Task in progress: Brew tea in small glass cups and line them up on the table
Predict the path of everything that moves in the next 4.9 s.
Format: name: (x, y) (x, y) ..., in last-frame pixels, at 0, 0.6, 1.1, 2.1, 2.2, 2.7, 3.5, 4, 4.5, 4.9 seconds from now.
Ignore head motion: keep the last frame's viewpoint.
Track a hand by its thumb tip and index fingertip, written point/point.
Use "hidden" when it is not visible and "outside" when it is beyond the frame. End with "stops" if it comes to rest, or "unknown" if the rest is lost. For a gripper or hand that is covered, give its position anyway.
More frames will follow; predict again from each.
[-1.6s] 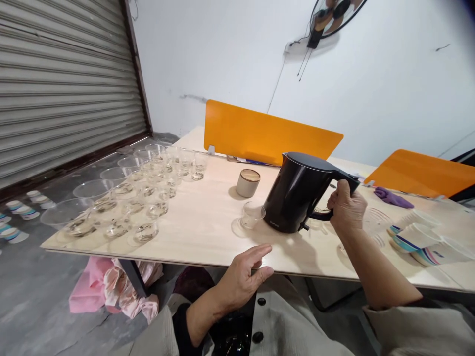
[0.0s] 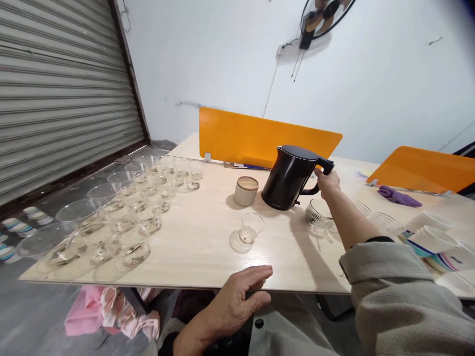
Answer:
long gold spoon: hidden (330, 218) (330, 218) (346, 217) (350, 216) (280, 221) (259, 225) (261, 227) (270, 223) (323, 207)
left hand: (273, 298)/(276, 271) (240, 238)/(235, 222) (240, 244)/(237, 226) (239, 245)/(239, 229) stops
right hand: (313, 169)/(321, 169) (263, 233)/(261, 223) (272, 226)/(272, 217) (361, 216)/(354, 217) (374, 218)/(367, 218) (304, 218)/(297, 219) (261, 215)/(262, 224) (264, 213)/(264, 224) (290, 212)/(284, 216) (350, 211)/(343, 212)

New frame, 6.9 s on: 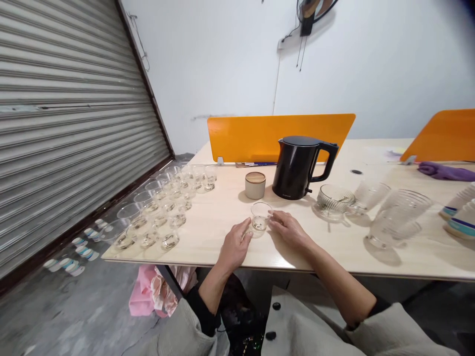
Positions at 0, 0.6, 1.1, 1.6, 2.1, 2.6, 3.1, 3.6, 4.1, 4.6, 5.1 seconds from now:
right hand: (273, 220)/(267, 212) (276, 221)/(276, 209) (272, 224)/(266, 213) (277, 222)/(276, 209) stops

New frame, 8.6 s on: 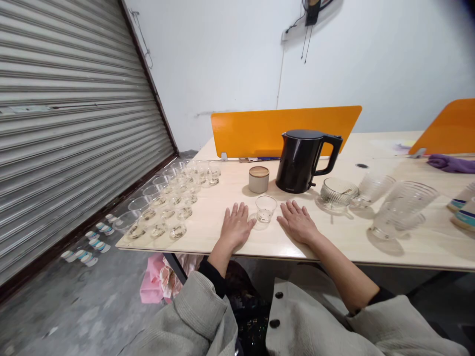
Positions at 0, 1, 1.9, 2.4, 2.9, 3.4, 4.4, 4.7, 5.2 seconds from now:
long gold spoon: (344, 192) (344, 192) (344, 192) (344, 192) (344, 192) (338, 194) (269, 202) (270, 203) (341, 182)

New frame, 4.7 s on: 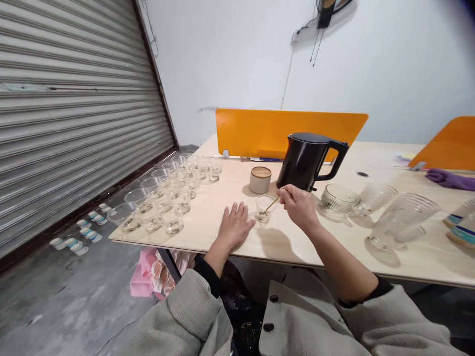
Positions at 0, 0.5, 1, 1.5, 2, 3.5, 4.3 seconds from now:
long gold spoon: (272, 205) (346, 190) (347, 202) stops
right hand: (281, 188)/(279, 198) (367, 191)/(358, 190) (353, 201)/(360, 193) (274, 224)/(278, 212) stops

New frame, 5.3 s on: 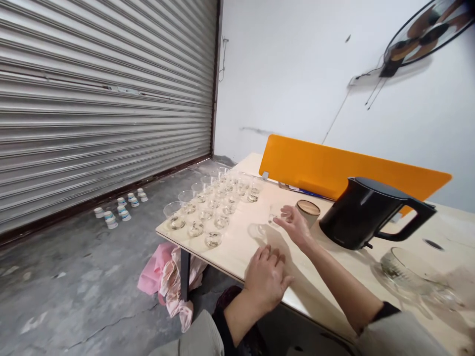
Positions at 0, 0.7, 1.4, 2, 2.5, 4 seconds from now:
small clear cup with tea leaves: (275, 215) (250, 202) (248, 205) stops
left hand: (294, 279)/(287, 256) (296, 282)/(285, 258) (294, 278)/(285, 257) (287, 283)/(281, 266) (281, 285)/(280, 268) (288, 279)/(282, 262)
right hand: (274, 216)/(282, 208) (250, 202)/(257, 200) (260, 213)/(267, 202) outside outside (310, 244)/(303, 249)

